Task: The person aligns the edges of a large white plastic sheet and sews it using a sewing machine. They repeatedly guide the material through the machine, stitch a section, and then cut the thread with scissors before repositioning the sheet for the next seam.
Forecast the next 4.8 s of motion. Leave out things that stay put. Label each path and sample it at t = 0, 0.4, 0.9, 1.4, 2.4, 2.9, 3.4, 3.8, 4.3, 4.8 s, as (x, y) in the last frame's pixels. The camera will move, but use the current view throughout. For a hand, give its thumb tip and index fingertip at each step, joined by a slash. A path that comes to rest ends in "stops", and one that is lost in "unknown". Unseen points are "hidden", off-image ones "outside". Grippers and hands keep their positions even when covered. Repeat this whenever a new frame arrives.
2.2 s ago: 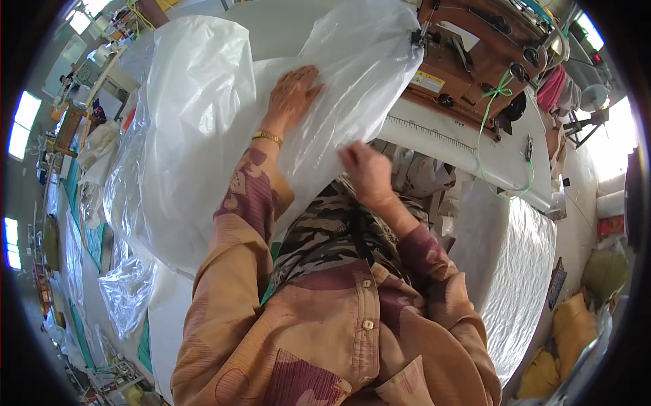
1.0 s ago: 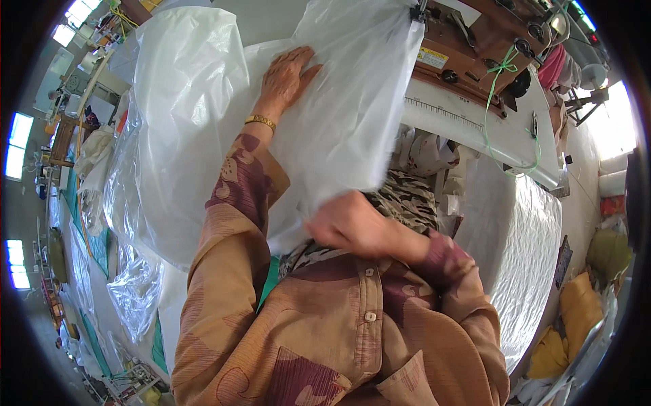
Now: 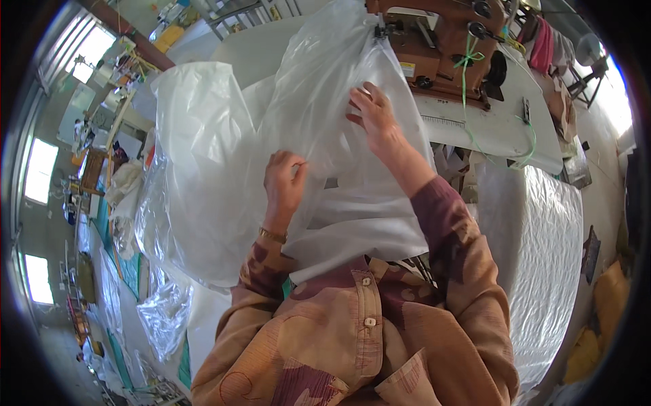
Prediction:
large white plastic sheet with clear film layer: (315, 137) (314, 131) (318, 149) (319, 151) (310, 153) (304, 146) (256, 121) (290, 145) (292, 157) (290, 151)
left hand: (308, 160)/(299, 158) (255, 116)/(253, 128) (294, 150)/(296, 139) (343, 195)/(339, 184) (363, 202)/(363, 200) (318, 194)/(317, 190) (300, 206)/(328, 180) (333, 214)/(337, 185) (341, 210)/(344, 193) (345, 217)/(344, 184)
right hand: (355, 88)/(357, 87) (331, 148)/(328, 161) (329, 231)/(336, 241) (375, 218)/(382, 213) (359, 257)/(373, 256) (364, 209)/(366, 199) (297, 183)/(296, 173) (318, 203)/(315, 197) (369, 144)/(357, 150) (364, 115)/(354, 120)

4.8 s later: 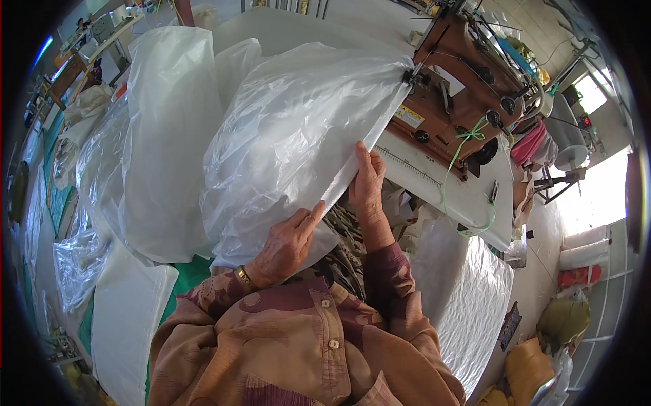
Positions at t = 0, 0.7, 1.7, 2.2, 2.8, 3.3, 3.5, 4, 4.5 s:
large white plastic sheet with clear film layer: (280, 147) (287, 145) (323, 103) (307, 115) (285, 144) (290, 143) (295, 136) (299, 143) (296, 157)
left hand: (309, 232)/(323, 201) (330, 230)/(337, 222) (364, 148)/(365, 147) (390, 142)/(389, 110) (320, 242)/(329, 223) (312, 180)/(313, 163) (313, 171)/(316, 153) (315, 198)/(316, 185) (310, 207)/(314, 209)
right hand: (362, 144)/(348, 144) (371, 132)/(355, 132) (385, 113)/(380, 126) (403, 112)/(388, 123) (376, 160)/(369, 160) (362, 197)/(373, 180) (334, 173)/(338, 164) (283, 232)/(285, 234) (346, 225)/(364, 218)

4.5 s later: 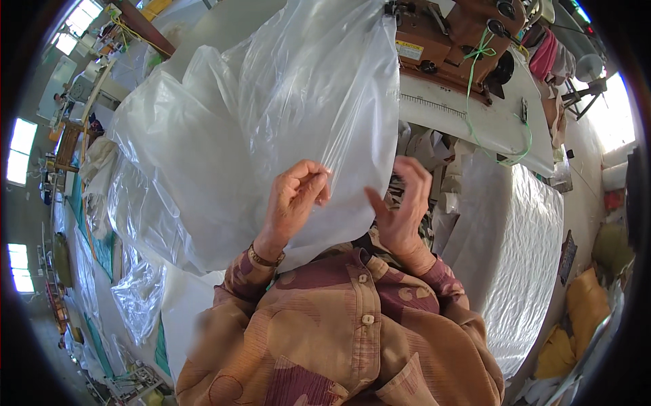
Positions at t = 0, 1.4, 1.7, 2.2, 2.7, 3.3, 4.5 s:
large white plastic sheet with clear film layer: (295, 127) (271, 114) (269, 112) (308, 89) (313, 68) (303, 82) (283, 103)
left hand: (325, 174)/(332, 174) (306, 192)/(312, 162) (317, 192)/(320, 170) (354, 188)/(363, 175) (370, 106)/(377, 99) (402, 125)/(400, 83) (266, 128)/(260, 135)
right hand: (372, 183)/(388, 170) (283, 162)/(283, 155) (291, 157)/(292, 155) (376, 58)/(381, 76) (380, 61)/(385, 77) (402, 49)/(388, 61) (372, 128)/(350, 132)

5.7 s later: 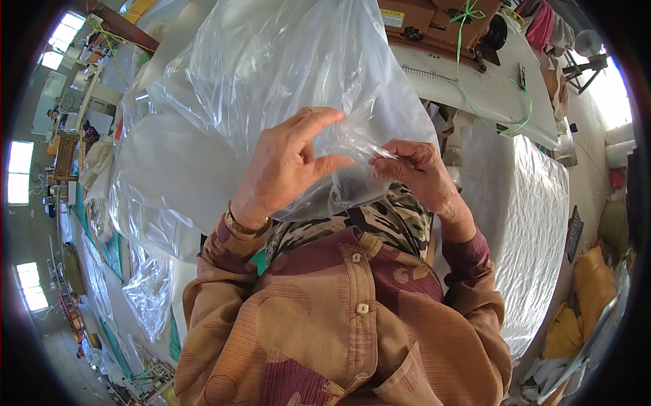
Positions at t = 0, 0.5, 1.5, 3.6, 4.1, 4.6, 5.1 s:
large white plastic sheet with clear film layer: (280, 101) (276, 83) (294, 102) (257, 109) (257, 110) (259, 119) (261, 122)
left hand: (346, 155)/(338, 135) (347, 148)/(351, 140) (377, 182)/(387, 169) (348, 182)/(355, 163) (343, 145)/(349, 137) (357, 168)/(358, 149) (349, 148)/(351, 141)
right hand: (375, 169)/(374, 161) (387, 145)/(379, 132) (402, 143)/(394, 159) (351, 154)/(342, 157) (354, 158)/(354, 152) (359, 170)/(360, 157) (372, 164)/(375, 165)

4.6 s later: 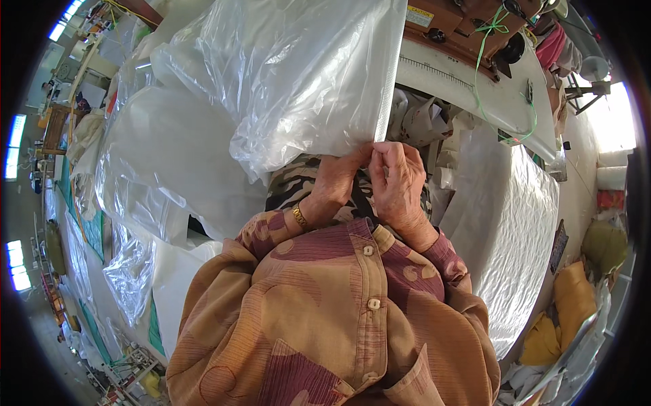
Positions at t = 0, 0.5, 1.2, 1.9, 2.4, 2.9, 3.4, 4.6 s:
large white plastic sheet with clear film layer: (275, 96) (274, 100) (283, 62) (281, 31) (275, 20) (262, 20) (260, 14) (266, 12)
left hand: (369, 158)/(371, 139) (365, 137)/(365, 131) (359, 157)/(366, 151) (356, 119)/(360, 121) (380, 36)/(381, 39) (390, 2)/(392, 4) outside outside
right hand: (374, 160)/(378, 146) (387, 155)/(389, 157) (367, 127)/(356, 146) (388, 3)/(395, 26) (391, 2)/(394, 22) (410, 8)/(415, 0) outside (395, 5)/outside

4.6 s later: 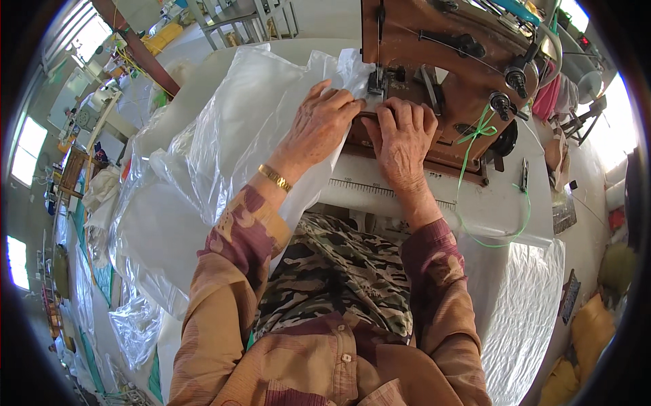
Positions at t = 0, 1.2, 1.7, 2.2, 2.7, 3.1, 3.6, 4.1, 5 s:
large white plastic sheet with clear film layer: (239, 147) (241, 147) (238, 150) (241, 151) (241, 156) (227, 156) (242, 152) (236, 150) (237, 155)
left hand: (348, 113)/(361, 104) (350, 95)/(362, 90) (350, 95)/(364, 90) (351, 92)/(366, 89) (332, 87)/(331, 77) (295, 124)/(282, 122) (294, 124)/(286, 125) (293, 124)/(285, 126) (286, 122)/(278, 126)
right hand: (368, 122)/(380, 111) (361, 121)/(385, 101) (361, 122)/(385, 99) (361, 121)/(385, 99) (359, 123)/(384, 100) (344, 110)/(362, 82) outside outside outside

